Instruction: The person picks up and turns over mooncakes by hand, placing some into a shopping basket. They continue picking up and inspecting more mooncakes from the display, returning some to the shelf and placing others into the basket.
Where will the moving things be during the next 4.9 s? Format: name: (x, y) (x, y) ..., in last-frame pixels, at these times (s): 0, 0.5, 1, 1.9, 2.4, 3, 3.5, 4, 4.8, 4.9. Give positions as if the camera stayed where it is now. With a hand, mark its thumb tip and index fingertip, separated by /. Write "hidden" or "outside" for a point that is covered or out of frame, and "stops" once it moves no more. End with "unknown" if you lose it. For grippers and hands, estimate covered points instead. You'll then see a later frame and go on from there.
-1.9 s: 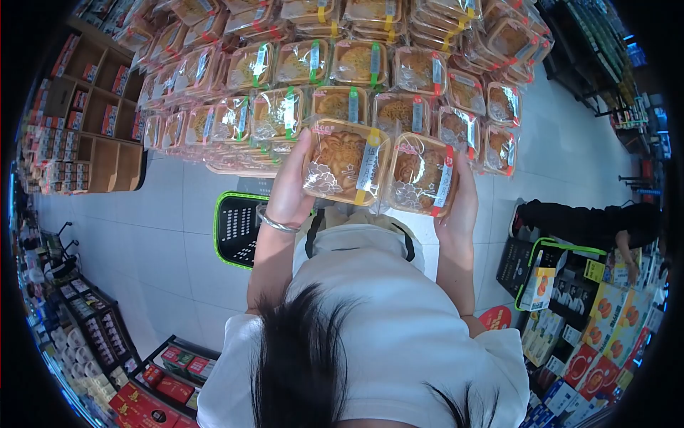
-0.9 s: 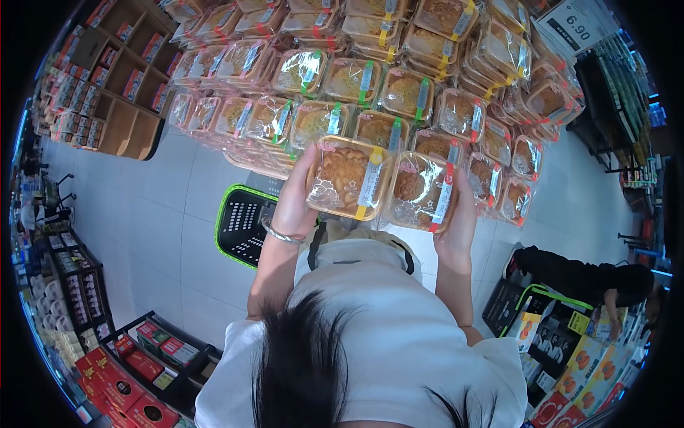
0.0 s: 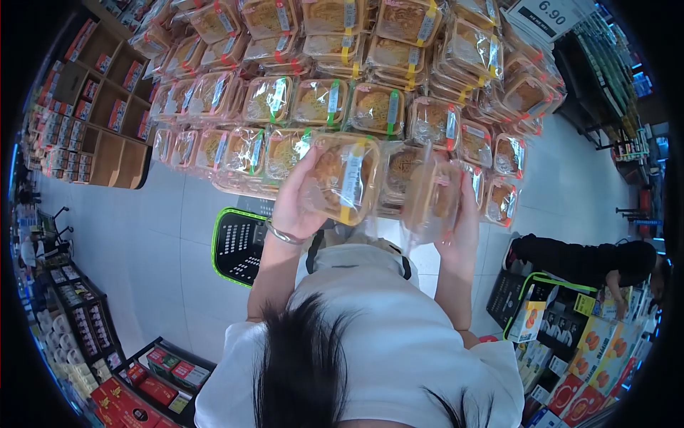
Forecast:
wrapped mooncake with yellow label: (342, 179) (322, 190) (330, 184) (326, 186) (320, 184) (386, 61) (404, 34) stops
wrapped mooncake with red label: (431, 199) (434, 200) (423, 219) (406, 210) (393, 214) (413, 219) (410, 227) (417, 220) (404, 218) (403, 220)
left hand: (302, 152)/(330, 142) (320, 199)/(355, 198) (300, 189)/(336, 177) (287, 191)/(307, 176) (294, 196)/(301, 174) (384, 75)/(377, 52) (405, 37)/(402, 17) (404, 42)/(389, 10) (396, 53)/(418, 27) (401, 54)/(424, 29)
right hand: (469, 174)/(441, 158) (403, 189)/(392, 189) (436, 208)/(400, 203) (449, 198)/(436, 176) (436, 192)/(413, 187) (456, 198)/(437, 189) (448, 203)/(434, 195) (455, 198)/(440, 198) (440, 200)/(425, 195) (438, 201)/(422, 194)

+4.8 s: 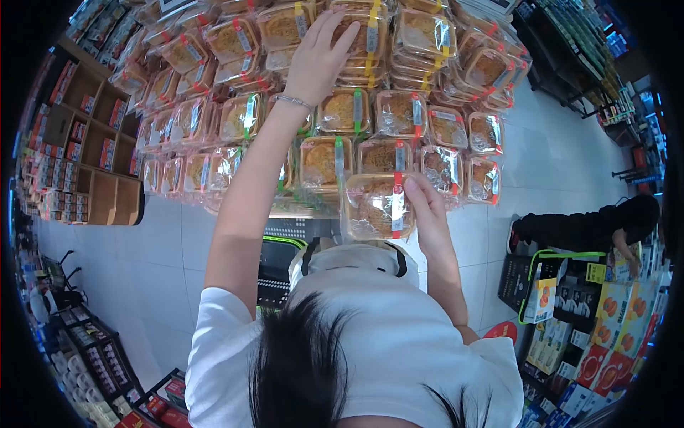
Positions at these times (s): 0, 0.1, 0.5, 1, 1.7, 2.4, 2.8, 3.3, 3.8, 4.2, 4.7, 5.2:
wrapped mooncake with red label: (377, 207) (376, 209) (368, 216) (366, 208) (315, 220) (275, 197) (203, 140) (150, 103) (143, 79) (139, 85) (150, 79) (153, 79)
left hand: (346, 52)/(359, 24) (349, 52)/(364, 24) (346, 61)/(357, 29) (320, 176)/(324, 155) (297, 243)/(298, 215) (261, 209)/(254, 185) (231, 165)/(171, 143) (183, 103)/(125, 110) (160, 82)/(129, 84) (153, 84)/(124, 91) (160, 78)/(148, 74) (162, 83)/(140, 76)
right hand: (409, 183)/(395, 181) (407, 183)/(392, 181) (398, 191)/(383, 188) (399, 181)/(385, 184) (339, 192)/(329, 189) (302, 200)/(299, 165) (224, 142)/(221, 110) (164, 99)/(168, 83) (166, 88)/(171, 82) (156, 94)/(160, 92) (168, 94)/(176, 89) (182, 85)/(184, 83)

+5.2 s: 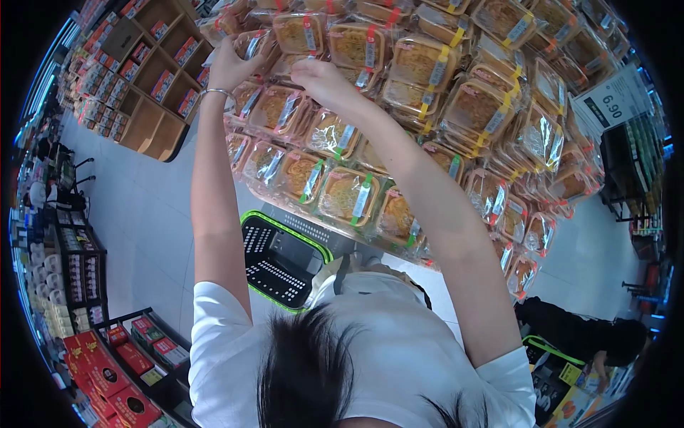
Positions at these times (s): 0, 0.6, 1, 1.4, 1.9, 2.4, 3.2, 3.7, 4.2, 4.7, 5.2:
wrapped mooncake with orange-red label: (540, 232) (540, 232) (540, 232) (540, 232) (540, 232) (540, 232) (540, 232) (540, 232) (540, 232) (543, 231) (523, 244)
left hand: (262, 57)/(236, 37) (267, 50)/(263, 30) (268, 49)/(261, 27) (255, 69)/(245, 52) (322, 121)/(325, 95) (412, 285)/(423, 277) (437, 300)/(446, 294) (498, 267)/(507, 259) (535, 250)/(533, 234) (538, 252)/(535, 232) (517, 269)/(523, 237)
right hand: (291, 77)/(290, 71) (305, 64)/(302, 60) (308, 77)/(303, 74) (317, 90)/(310, 91) (363, 190)/(344, 178) (490, 299)/(482, 291) (484, 280)/(477, 272) (552, 262)/(554, 256) (550, 246)/(557, 248) (550, 247)/(552, 250) (537, 274)/(535, 267)

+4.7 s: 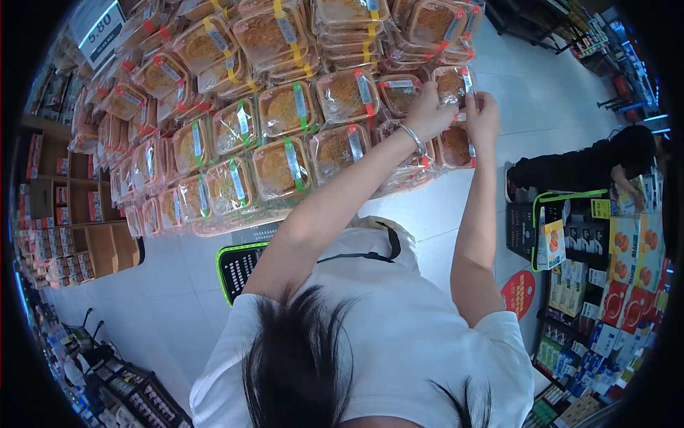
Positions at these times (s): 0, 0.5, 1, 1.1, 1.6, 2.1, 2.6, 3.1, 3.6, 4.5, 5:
wrapped mooncake with orange-red label: (453, 88) (419, 110) (296, 168) (282, 169) (284, 190) (291, 192) (308, 185) (389, 166) (366, 163) (308, 172) (304, 171)
left hand: (451, 108)/(438, 93) (389, 136)/(371, 99) (266, 188)/(268, 165) (249, 190)/(253, 166) (232, 216)/(248, 189) (238, 216)/(255, 188) (282, 203)/(279, 174) (372, 173)/(374, 152) (351, 167)/(352, 148) (282, 183)/(287, 165) (278, 180)/(285, 166)
right hand: (467, 96)/(474, 99) (443, 126)/(440, 121) (332, 182)/(334, 161) (333, 173)/(331, 153) (313, 200)/(304, 191) (322, 206)/(312, 186) (341, 194)/(330, 182) (433, 173)/(417, 172) (464, 144)/(475, 140) (461, 95)/(462, 100) (461, 95)/(463, 101)

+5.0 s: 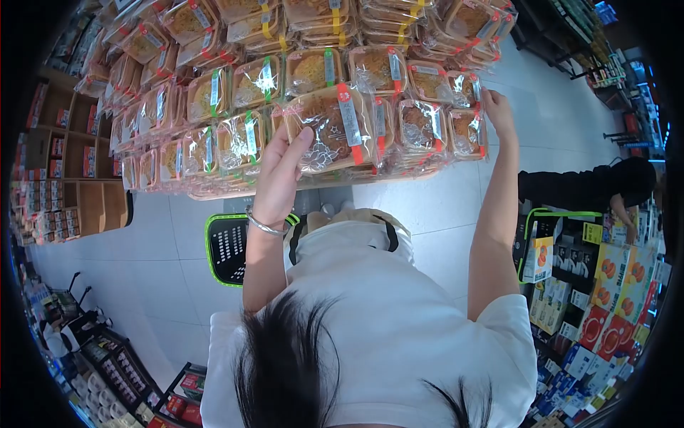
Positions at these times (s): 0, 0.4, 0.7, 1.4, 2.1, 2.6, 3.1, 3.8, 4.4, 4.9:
wrapped mooncake with orange-red label: (327, 131) (320, 134) (308, 142) (300, 148) (299, 149) (298, 151) (213, 196) (191, 211) (235, 170) (237, 184)
left hand: (306, 129)/(313, 119) (298, 137)/(304, 120) (285, 148)/(288, 127) (251, 150)/(266, 131) (247, 152)/(265, 133) (238, 160)/(257, 137) (227, 178)/(253, 177) (206, 194)/(217, 199) (191, 172)/(215, 150) (197, 184)/(213, 166)
right hand: (482, 91)/(482, 98) (429, 110)/(420, 92) (360, 129)/(337, 120) (339, 148)/(328, 122) (336, 149)/(329, 118) (341, 149)/(329, 132) (327, 202)/(292, 174) (329, 176)/(308, 175) (313, 172)/(294, 159) (292, 172)/(280, 157)

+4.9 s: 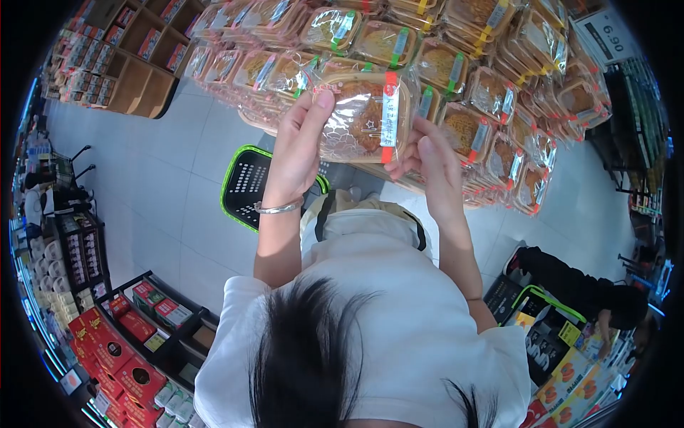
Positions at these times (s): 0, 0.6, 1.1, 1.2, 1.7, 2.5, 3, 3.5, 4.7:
wrapped mooncake with orange-red label: (361, 118) (346, 125) (358, 122) (355, 124) (265, 185) (284, 209) (293, 201) (306, 197) hidden
left hand: (325, 93)/(343, 87) (308, 105)/(324, 101) (343, 148)/(333, 102) (339, 153)/(329, 107) (265, 201)/(253, 177) (284, 211)/(287, 213) (294, 202)/(295, 204) (308, 201)/(309, 204) (273, 171)/(276, 169)
right hand: (424, 137)/(407, 118) (379, 141)/(369, 130) (392, 141)/(382, 126) (387, 143)/(378, 128) (292, 183)/(290, 180) (303, 199)/(307, 195) (299, 201)/(299, 200) (304, 204)/(300, 200) (325, 214)/(328, 209)

